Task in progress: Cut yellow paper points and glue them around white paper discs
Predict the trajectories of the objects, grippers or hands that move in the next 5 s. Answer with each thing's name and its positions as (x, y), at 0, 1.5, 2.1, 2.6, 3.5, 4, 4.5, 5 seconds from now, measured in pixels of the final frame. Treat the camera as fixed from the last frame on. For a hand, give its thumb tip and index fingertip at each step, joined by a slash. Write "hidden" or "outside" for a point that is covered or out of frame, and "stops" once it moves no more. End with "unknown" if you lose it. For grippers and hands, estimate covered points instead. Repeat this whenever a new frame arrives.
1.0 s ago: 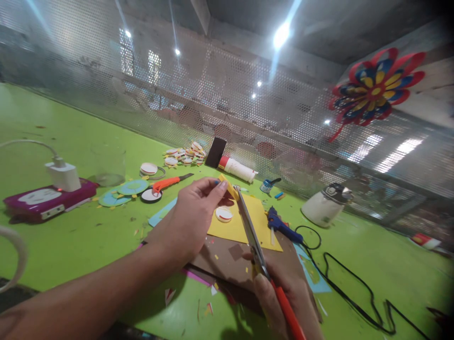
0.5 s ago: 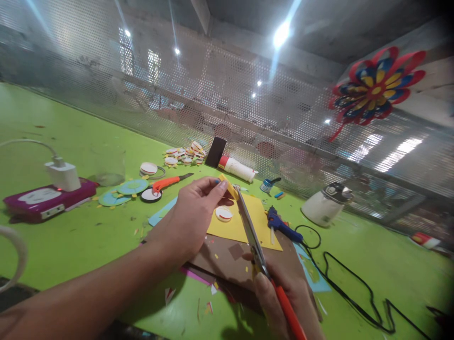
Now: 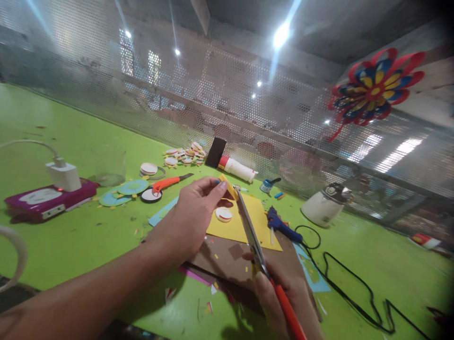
left hand: (230, 183)/(233, 190) (238, 191)/(237, 199) (238, 193)/(236, 200) (234, 184)/(232, 195) (236, 187)/(235, 192) (236, 187)/(236, 192) (236, 187)/(236, 191) (232, 183)/(235, 190)
right hand: (251, 271)/(242, 262) (255, 273)/(243, 258) (255, 272)/(244, 257) (249, 276)/(240, 260) (249, 281)/(239, 261) stops

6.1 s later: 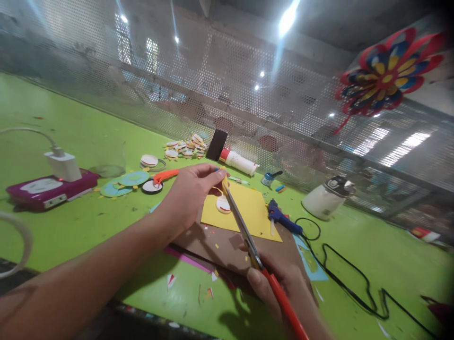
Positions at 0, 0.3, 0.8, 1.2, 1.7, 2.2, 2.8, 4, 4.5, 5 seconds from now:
small yellow paper strip: (225, 181) (219, 174) (220, 173) (220, 174) (218, 171) (220, 173) (223, 174) (228, 171) (230, 174) (232, 175)
left hand: (234, 172)/(230, 178) (227, 165)/(224, 169) (225, 162)/(225, 166) (224, 163)/(224, 170) (222, 161)/(223, 169) (228, 164)/(224, 170) (232, 167)/(226, 172) (240, 177)/(231, 172) (241, 181)/(233, 180) (240, 178)/(236, 190)
right hand: (246, 267)/(238, 263) (244, 271)/(237, 262) (250, 263)/(239, 253) (246, 271)/(241, 264) (249, 269)/(242, 251) (247, 273)/(240, 257) (249, 267)/(242, 254) (255, 267)/(242, 247) (253, 264)/(243, 251) (258, 263)/(241, 255)

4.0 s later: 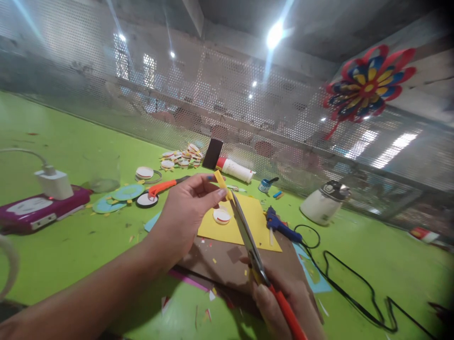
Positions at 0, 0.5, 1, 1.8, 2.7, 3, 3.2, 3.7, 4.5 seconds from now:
left hand: (234, 190)/(225, 185) (235, 193)/(227, 192) (233, 190)/(230, 202) (226, 185)/(223, 196) (226, 183)/(221, 192) stops
right hand: (252, 285)/(240, 262) (251, 281)/(241, 265) (256, 280)/(239, 271) (252, 289)/(238, 272) (247, 292)/(241, 268) (246, 292)/(241, 267) (245, 290)/(238, 268) (248, 287)/(238, 266) (253, 288)/(236, 271)

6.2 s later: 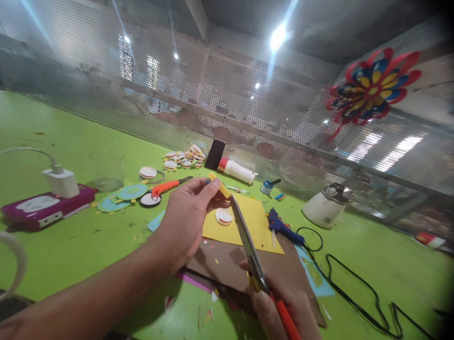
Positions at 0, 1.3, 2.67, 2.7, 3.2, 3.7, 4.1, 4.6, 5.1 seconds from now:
left hand: (225, 180)/(225, 187) (227, 183)/(226, 192) (227, 181)/(226, 189) (227, 181)/(226, 189) (224, 179)/(224, 187) (232, 187)/(228, 194) (234, 188)/(230, 196) stops

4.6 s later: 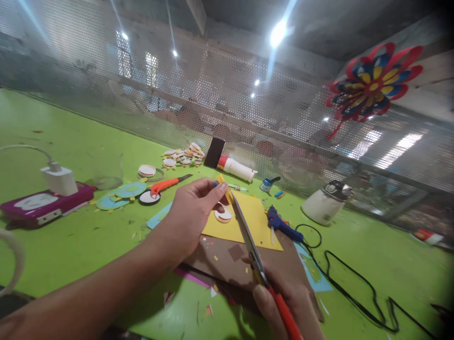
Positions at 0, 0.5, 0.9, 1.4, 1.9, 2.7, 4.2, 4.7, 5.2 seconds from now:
left hand: (232, 186)/(229, 195) (233, 187)/(230, 195) (232, 185)/(228, 191) (232, 186)/(228, 193) (230, 187)/(227, 193) (232, 190)/(227, 197) (237, 196)/(235, 203) (238, 196)/(231, 202) (237, 197)/(230, 197)
right hand: (252, 286)/(243, 259) (252, 285)/(243, 260) (251, 282)/(242, 259) (251, 285)/(242, 259) (250, 283)/(244, 262) (249, 282)/(241, 259) (253, 277)/(245, 263) (259, 277)/(243, 267) (264, 275)/(243, 270)

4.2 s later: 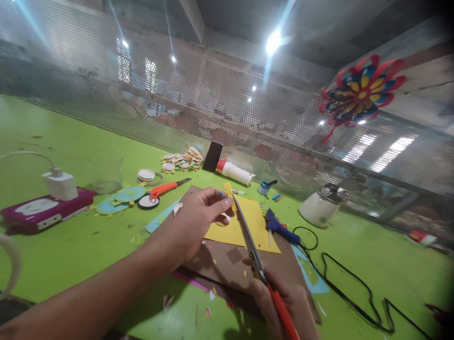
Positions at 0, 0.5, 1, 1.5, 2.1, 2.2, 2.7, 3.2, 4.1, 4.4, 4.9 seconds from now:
large scissors with red and yellow handles: (258, 267) (259, 265) (259, 265) (258, 265) (259, 263) (259, 263) (260, 264) (266, 266) (272, 229) (277, 215) (284, 220)
small yellow paper strip: (230, 196) (229, 196) (228, 196) (228, 197) (232, 198) (233, 198) (234, 199) (232, 200) (242, 275) (254, 237) (255, 234)
left hand: (234, 199)/(233, 206) (235, 199)/(228, 205) (234, 200)/(228, 200) (232, 194)/(229, 202) (237, 197)/(235, 205) (236, 198)/(236, 206) (236, 197)/(238, 207) (234, 198)/(232, 206) (251, 273)/(248, 278) (254, 243)/(251, 253) (246, 239)/(244, 245)
right hand: (251, 278)/(243, 265) (256, 278)/(240, 269) (261, 275)/(241, 272) (256, 277)/(241, 270) (258, 277)/(242, 266) (258, 276)/(243, 265) (260, 278)/(243, 266) (264, 283)/(248, 266) (258, 261)/(252, 232) (262, 242)/(259, 215) (274, 237)/(264, 219)

